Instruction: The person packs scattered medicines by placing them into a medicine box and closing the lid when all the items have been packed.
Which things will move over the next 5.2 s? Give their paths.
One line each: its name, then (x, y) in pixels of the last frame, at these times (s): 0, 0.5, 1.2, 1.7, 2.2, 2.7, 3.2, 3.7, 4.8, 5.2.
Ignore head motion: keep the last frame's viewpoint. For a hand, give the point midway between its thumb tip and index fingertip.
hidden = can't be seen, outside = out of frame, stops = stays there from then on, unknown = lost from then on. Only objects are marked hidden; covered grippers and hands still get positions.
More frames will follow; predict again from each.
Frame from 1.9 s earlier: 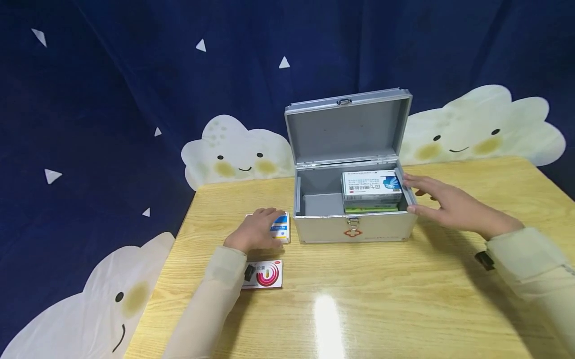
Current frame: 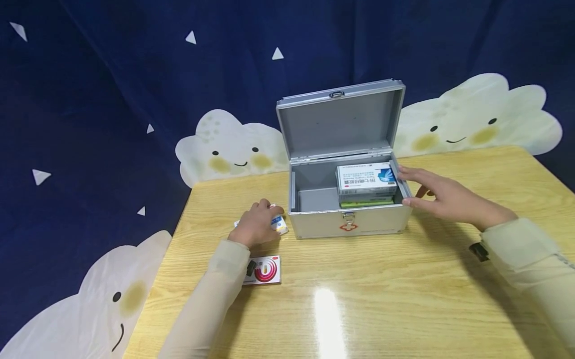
white medicine box with blue and yellow stripes: (269, 225) (268, 228) (263, 225) (264, 221) (264, 206) (282, 190) (299, 179) (313, 176) (324, 183) (327, 186)
left hand: (283, 223) (281, 220) (279, 211) (280, 204) (280, 189) (300, 168) (314, 157) (326, 152) (330, 164) (330, 165)

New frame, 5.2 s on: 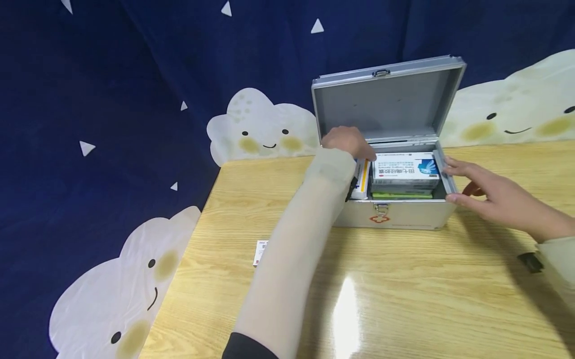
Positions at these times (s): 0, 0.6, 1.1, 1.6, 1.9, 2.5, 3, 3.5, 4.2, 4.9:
white medicine box with blue and yellow stripes: (360, 176) (360, 180) (361, 184) (359, 186) (358, 189) (359, 188) (359, 189) (360, 189) (351, 189) (351, 189)
left hand: (365, 153) (365, 162) (367, 170) (366, 173) (363, 174) (361, 175) (360, 176) (356, 175) (358, 172) (375, 156)

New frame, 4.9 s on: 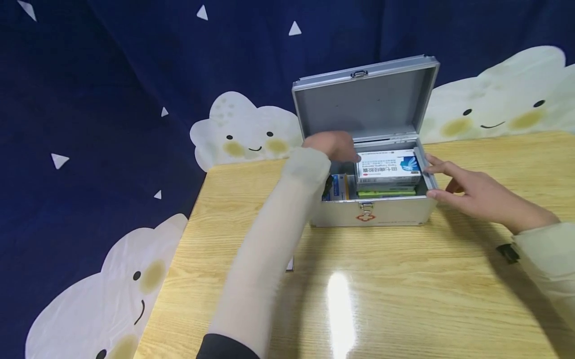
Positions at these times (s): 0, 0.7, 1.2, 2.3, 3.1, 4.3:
white medicine box with red rings: (290, 263) (290, 263) (290, 263) (290, 263) (270, 262) (273, 260)
left hand: (357, 156) (330, 162) (294, 202) (281, 257) stops

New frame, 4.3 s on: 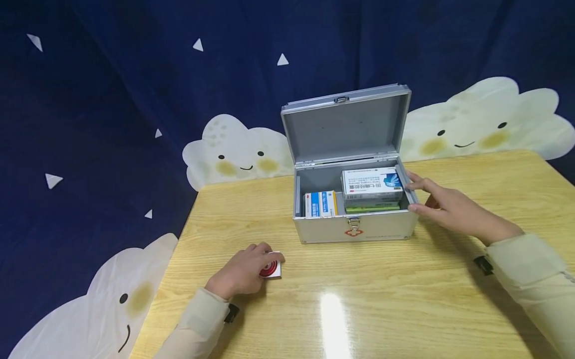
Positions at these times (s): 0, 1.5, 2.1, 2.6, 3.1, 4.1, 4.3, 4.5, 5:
white medicine box with red rings: (266, 266) (248, 245) (252, 237) (250, 233) (250, 228) (281, 193) (287, 191) (293, 190) (303, 182)
left hand: (272, 268) (262, 229) (262, 219) (259, 214) (258, 209) (289, 175) (295, 172) (300, 173) (312, 162)

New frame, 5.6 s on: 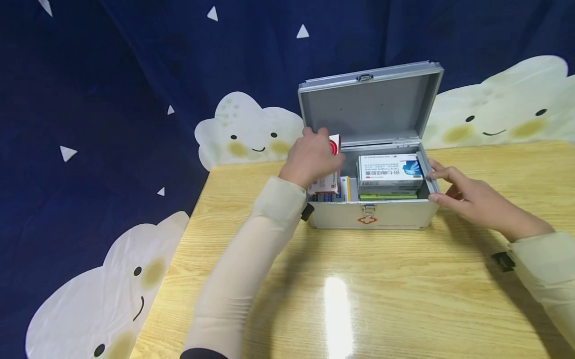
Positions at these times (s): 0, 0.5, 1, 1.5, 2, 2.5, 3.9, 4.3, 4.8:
white medicine box with red rings: (326, 166) (330, 176) (335, 184) (336, 186) (337, 188) stops
left hand: (334, 147) (338, 162) (344, 168) (343, 171) (341, 170) (338, 173) (343, 180) stops

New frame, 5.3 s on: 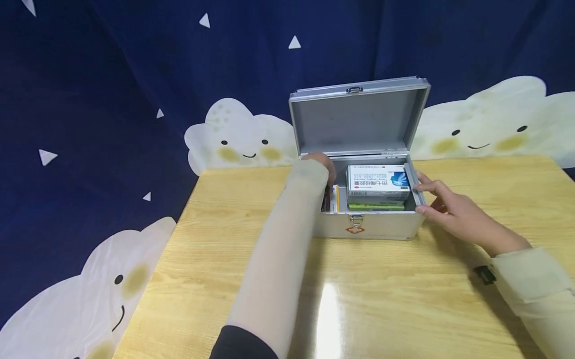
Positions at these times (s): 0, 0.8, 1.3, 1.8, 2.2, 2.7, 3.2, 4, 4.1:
left hand: (329, 188) (327, 183) (332, 182) (338, 173) (336, 168) (316, 163) (295, 185) stops
right hand: (417, 199) (417, 201) (417, 201) (417, 200) (417, 199) (418, 200) (417, 200) (428, 181) (432, 178)

